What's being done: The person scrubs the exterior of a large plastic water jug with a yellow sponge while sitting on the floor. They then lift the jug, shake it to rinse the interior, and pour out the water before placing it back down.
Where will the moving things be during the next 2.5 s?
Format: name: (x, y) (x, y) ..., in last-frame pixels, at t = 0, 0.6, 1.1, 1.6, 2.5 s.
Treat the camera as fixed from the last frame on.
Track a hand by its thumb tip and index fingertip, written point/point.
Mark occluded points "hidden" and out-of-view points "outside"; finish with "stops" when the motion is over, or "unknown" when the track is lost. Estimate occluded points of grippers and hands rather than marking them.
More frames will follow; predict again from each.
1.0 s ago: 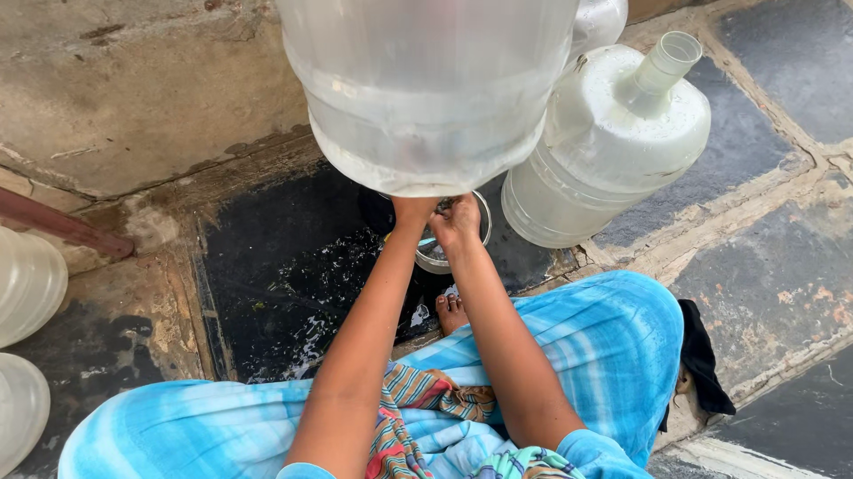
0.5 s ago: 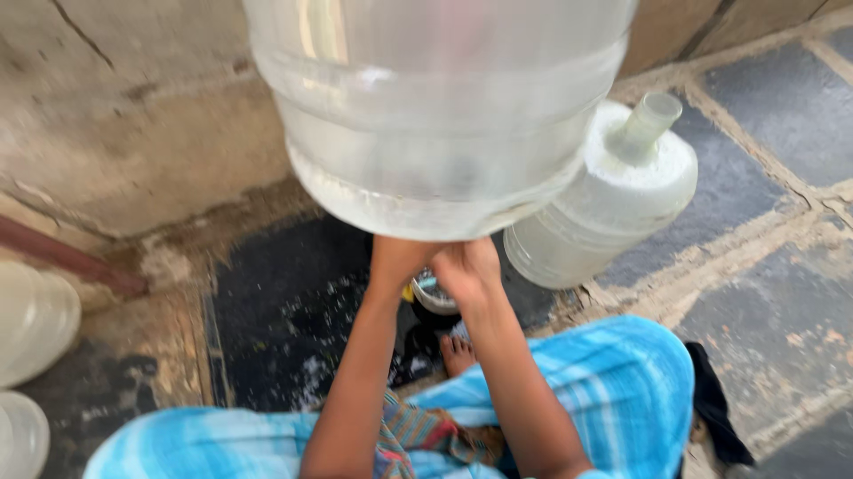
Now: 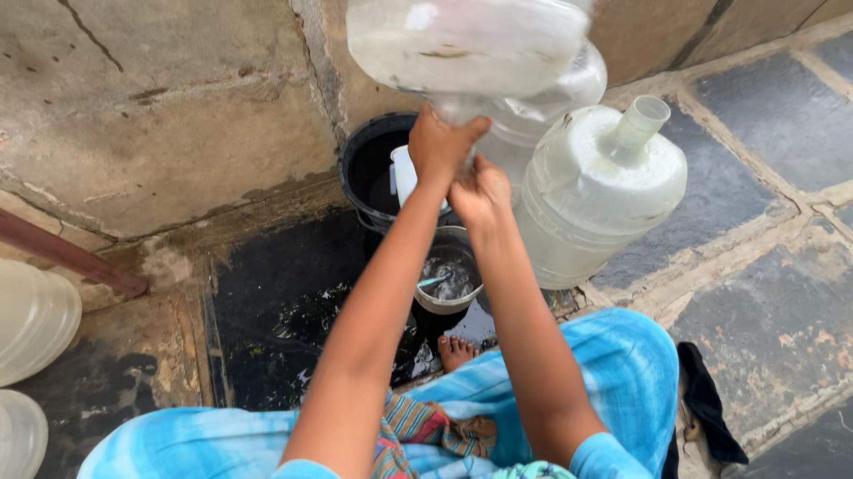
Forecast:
large clear plastic water jug: (467, 47) (471, 76) (409, 99) (394, 121) (174, 220)
left hand: (488, 124)/(448, 112) (483, 148)/(458, 136) (445, 202)/(425, 187) (434, 213)/(414, 196) (325, 155)/(336, 139)
right hand: (479, 159)/(453, 147) (485, 151)/(468, 139) (446, 199)/(429, 188) (434, 204)/(419, 195) (472, 197)/(440, 210)

